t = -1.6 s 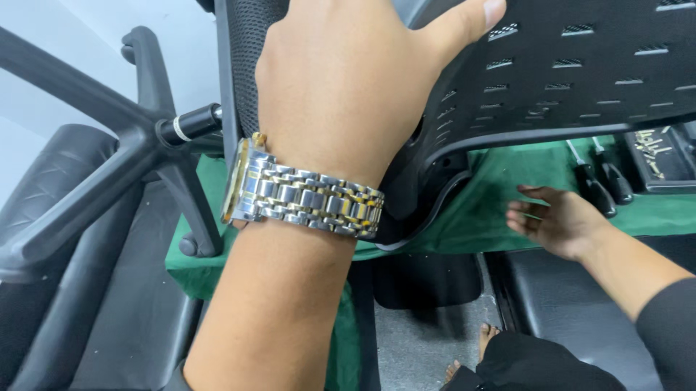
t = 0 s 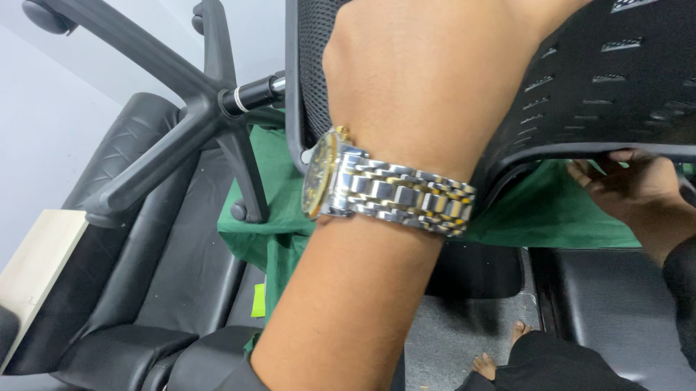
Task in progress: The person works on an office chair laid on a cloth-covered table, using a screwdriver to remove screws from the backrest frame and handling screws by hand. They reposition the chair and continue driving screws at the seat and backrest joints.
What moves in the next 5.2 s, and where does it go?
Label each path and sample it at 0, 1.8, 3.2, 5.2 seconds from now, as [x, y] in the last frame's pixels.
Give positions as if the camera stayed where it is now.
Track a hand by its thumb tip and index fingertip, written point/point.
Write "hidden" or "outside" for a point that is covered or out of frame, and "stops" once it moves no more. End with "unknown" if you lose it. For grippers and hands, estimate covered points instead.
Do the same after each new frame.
black office chair: [511, 103] [519, 111] [511, 98] [546, 63]
left hand: outside/[478, 27] outside outside/[410, 0] outside/[422, 35]
right hand: [613, 152]/[597, 138] outside outside outside

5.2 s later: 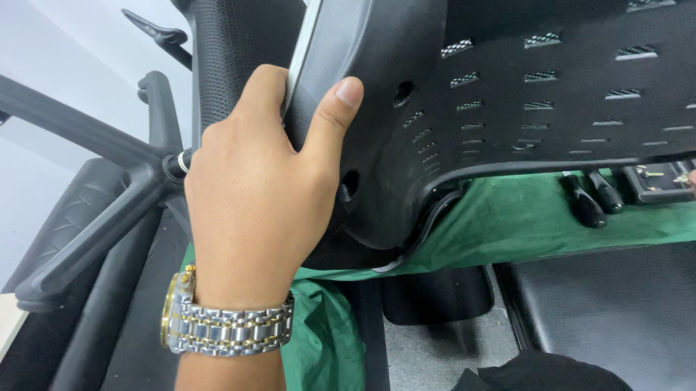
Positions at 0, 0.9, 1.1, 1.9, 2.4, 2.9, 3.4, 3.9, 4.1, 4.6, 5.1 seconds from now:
black office chair: [391, 141] [384, 159] [381, 163] [378, 158] [375, 150] [380, 148] [372, 154] [368, 158] [370, 153] [379, 149] [392, 138]
brass-colored screw: hidden [419, 106] [412, 100] [405, 97] [412, 87] [410, 87] [408, 86] hidden hidden hidden hidden
black-handled screwdriver: [573, 188] [573, 188] [573, 188] [573, 188] [573, 188] [573, 188] hidden hidden hidden hidden [540, 183]
left hand: [352, 85]/[296, 125] [356, 89]/[299, 122] [357, 91]/[300, 118] [356, 87]/[302, 120] [359, 88]/[295, 118] [384, 93]/[299, 102] [382, 103]/[299, 100] [349, 115]/[336, 107] [351, 106]/[345, 90] [387, 82]/[308, 64] [403, 86]/[302, 55]
right hand: [664, 190]/[665, 202] [434, 108]/[435, 112] [423, 102]/[431, 109] [412, 89]/[425, 95] [419, 87]/[435, 70] [413, 88]/[423, 105] [408, 90]/[447, 51] [404, 79]/[403, 93] [413, 82]/[405, 86] [417, 81]/[410, 116] [550, 204]/[561, 183]

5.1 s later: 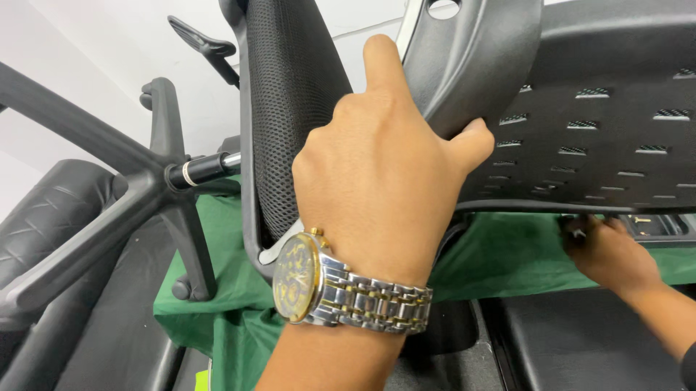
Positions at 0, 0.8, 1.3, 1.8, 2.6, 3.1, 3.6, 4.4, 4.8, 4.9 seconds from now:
black office chair: [462, 174] [461, 177] [459, 180] [461, 182] [462, 181] [461, 181] [454, 188] [452, 191] [439, 192] [433, 197]
black-handled screwdriver: [571, 226] [566, 287] [562, 307] [543, 260] stops
black-handled screwdriver: [611, 222] [611, 222] [611, 222] [595, 227] [602, 244] [582, 347] hidden hidden hidden hidden
left hand: [476, 126]/[381, 87] [471, 124]/[375, 82] [472, 123]/[376, 84] [474, 121]/[379, 84] [474, 120]/[380, 86] [470, 122]/[376, 86] [469, 131]/[376, 89] [459, 146]/[375, 96] [442, 158]/[367, 117] [430, 171]/[362, 124]
right hand: [556, 245]/[565, 226] [562, 318]/[570, 322] [567, 335]/[574, 329] [565, 253]/[574, 234] [608, 270]/[614, 283] [605, 372]/[579, 353] [620, 298]/[618, 234] [654, 319]/[593, 266] [626, 288]/[576, 279] [603, 293]/[568, 290]

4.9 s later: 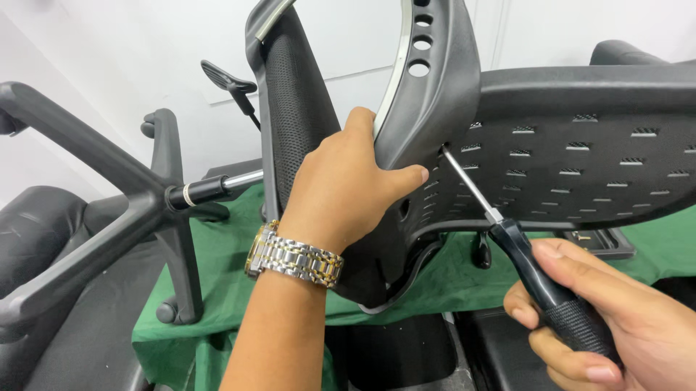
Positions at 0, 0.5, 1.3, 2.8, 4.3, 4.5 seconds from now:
black-handled screwdriver: [508, 234] [448, 279] [527, 263] [537, 243] [538, 230] [529, 235]
left hand: [420, 172]/[368, 140] [411, 177]/[366, 149] [418, 172]/[368, 122] [423, 154]/[406, 158] [448, 70]/[437, 92] [447, 69]/[436, 96]
right hand: [546, 264]/[523, 269] [553, 256]/[525, 280] [564, 258]/[541, 237] [527, 245]/[507, 254] [532, 244]/[523, 259] [535, 235]/[503, 257]

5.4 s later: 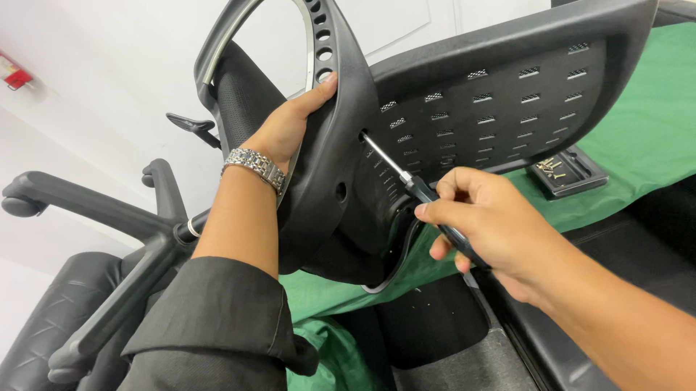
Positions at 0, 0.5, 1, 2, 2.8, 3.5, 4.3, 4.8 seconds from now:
black-handled screwdriver: [420, 190] [419, 186] [423, 186] [433, 179] [426, 181] [425, 186] [431, 184] [423, 184]
left hand: [330, 79]/[331, 93] [330, 78]/[337, 95] [329, 75]/[345, 95] [330, 75]/[339, 92] [329, 78]/[341, 95] [330, 78]/[337, 98] [329, 75]/[324, 101] [340, 111]/[304, 133]
right hand: [426, 209]/[437, 210] [428, 189]/[427, 197] [443, 182]/[420, 202] [442, 193]/[444, 192] [452, 182]/[429, 209] [441, 189]/[429, 207] [439, 198]/[440, 201] [441, 174]/[419, 197]

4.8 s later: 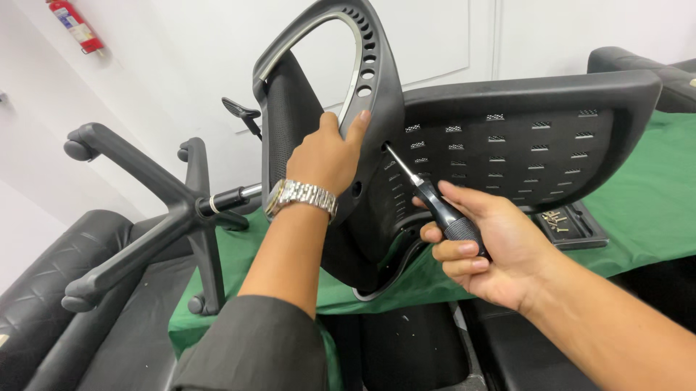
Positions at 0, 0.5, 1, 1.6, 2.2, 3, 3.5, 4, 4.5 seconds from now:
black-handled screwdriver: [427, 193] [435, 188] [441, 181] [426, 192] [432, 190] [422, 196] [421, 202] [426, 195] [422, 196]
left hand: [371, 121]/[336, 134] [377, 172]/[330, 140] [379, 169]/[331, 142] [378, 168]/[331, 144] stops
right hand: [444, 188]/[422, 204] [445, 179]/[434, 198] [453, 184]/[457, 185] [436, 198]/[434, 202] [435, 202]/[436, 186] [424, 183]/[411, 212] [421, 193]/[417, 210] [434, 189]/[426, 211] [435, 192]/[418, 211]

